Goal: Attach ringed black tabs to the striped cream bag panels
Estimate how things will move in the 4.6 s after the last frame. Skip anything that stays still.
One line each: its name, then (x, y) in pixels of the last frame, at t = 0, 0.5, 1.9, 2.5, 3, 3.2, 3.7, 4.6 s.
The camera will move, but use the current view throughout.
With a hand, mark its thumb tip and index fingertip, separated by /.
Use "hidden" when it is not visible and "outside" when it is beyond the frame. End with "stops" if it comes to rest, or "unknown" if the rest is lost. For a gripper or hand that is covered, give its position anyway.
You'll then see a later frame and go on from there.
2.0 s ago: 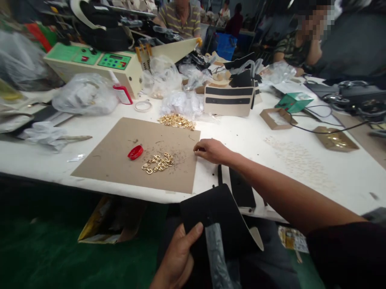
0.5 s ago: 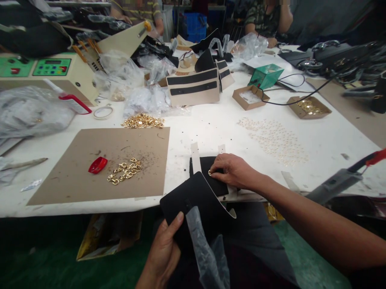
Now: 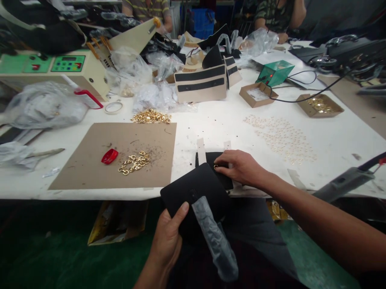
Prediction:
cream bag panel with black stripes and snap: (194, 197) (232, 250) (233, 210) (231, 206) (226, 200) (226, 199) (227, 202) (224, 196)
gold ring fitting: (215, 167) (234, 188) hidden hidden hidden hidden hidden hidden
left hand: (187, 202)/(187, 192) outside/(228, 224) (212, 162)/(210, 160) (210, 162)/(207, 152) (209, 161)/(206, 151) (209, 161)/(206, 151) (216, 166)/(216, 158) (214, 166)/(214, 162)
right hand: (219, 166)/(217, 166) (219, 260)/(216, 213) (223, 164)/(225, 168) (223, 164)/(224, 164) (222, 162)/(224, 164) (222, 162)/(225, 165) (222, 163)/(222, 163) (274, 150)/(271, 148)

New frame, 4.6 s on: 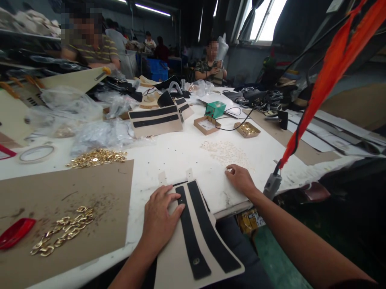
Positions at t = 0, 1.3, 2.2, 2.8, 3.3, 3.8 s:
cream bag panel with black stripes and snap: (193, 237) (198, 242) (199, 248) (198, 245) (193, 240) (199, 244)
gray electric screwdriver: (271, 187) (271, 187) (271, 187) (271, 187) (271, 192) (276, 179)
right hand: (228, 172)/(227, 170) (197, 191)/(196, 195) (181, 202)/(183, 205) (184, 197)/(182, 200) (266, 203)/(278, 196) (253, 181)/(253, 178)

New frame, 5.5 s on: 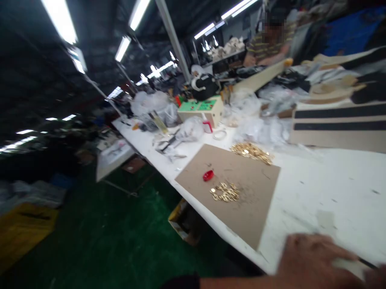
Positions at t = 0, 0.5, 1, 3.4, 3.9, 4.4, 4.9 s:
cream bag panel with black stripes and snap: (353, 269) outside outside hidden hidden hidden hidden
cream bag panel with black stripes: (341, 128) (341, 128) (341, 128) (341, 128) (330, 118) hidden outside

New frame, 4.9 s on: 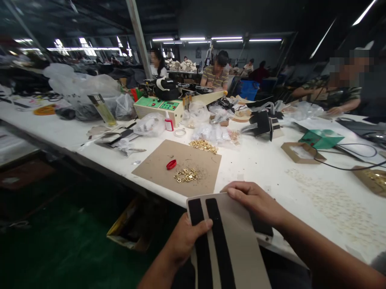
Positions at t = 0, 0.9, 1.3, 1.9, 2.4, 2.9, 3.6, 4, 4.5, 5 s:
cream bag panel with black stripes: (226, 245) (216, 251) (218, 257) (236, 268) (239, 271) (236, 269) (236, 270) (237, 270) (239, 274) (237, 270)
gold ring fitting: hidden (194, 175) (226, 175) (256, 196) (258, 201) (257, 201) (257, 202) (256, 200) (257, 201) (262, 202)
left hand: (213, 222)/(218, 214) (207, 233)/(211, 230) (210, 232)/(212, 229) (233, 234)/(231, 234) (236, 233)/(234, 232) (233, 232)/(232, 233) (234, 232)/(232, 232) (234, 232)/(233, 231) (236, 235)/(233, 234) (241, 231)/(236, 228)
right hand: (226, 191)/(225, 200) (196, 177)/(198, 179) (226, 174)/(228, 176) (258, 198)/(258, 199) (260, 204)/(261, 206) (258, 205)/(260, 206) (260, 204)/(257, 203) (259, 204)/(255, 203) (259, 205)/(256, 205) (271, 199)/(268, 196)

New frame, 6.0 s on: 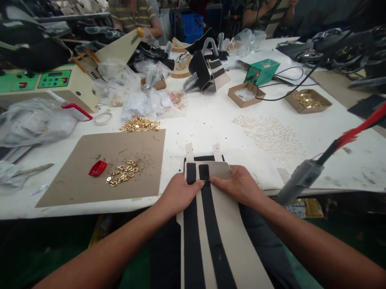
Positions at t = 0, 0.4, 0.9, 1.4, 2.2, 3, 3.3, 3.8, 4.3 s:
cream bag panel with black stripes: (217, 231) (218, 213) (219, 213) (216, 211) (216, 209) (215, 215) (212, 199) (210, 197) (209, 201)
left hand: (204, 182)/(204, 181) (202, 172)/(202, 171) (201, 172)/(201, 168) (200, 171)/(201, 168) (200, 171)/(199, 169) (202, 174)/(203, 167) stops
right hand: (212, 179)/(215, 182) (210, 168)/(213, 171) (210, 169)/(212, 170) (210, 167)/(211, 168) (210, 169)/(212, 171) (209, 168)/(211, 169) (210, 165)/(211, 161) (257, 148)/(258, 143) (253, 154)/(252, 150)

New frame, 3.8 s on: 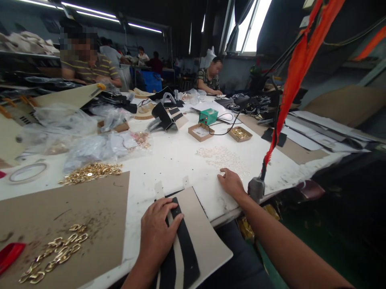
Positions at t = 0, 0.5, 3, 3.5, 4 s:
cream bag panel with black stripes: (190, 239) (190, 246) hidden (192, 243) (195, 252)
gray electric screwdriver: (256, 191) (256, 191) (256, 191) (256, 191) (250, 182)

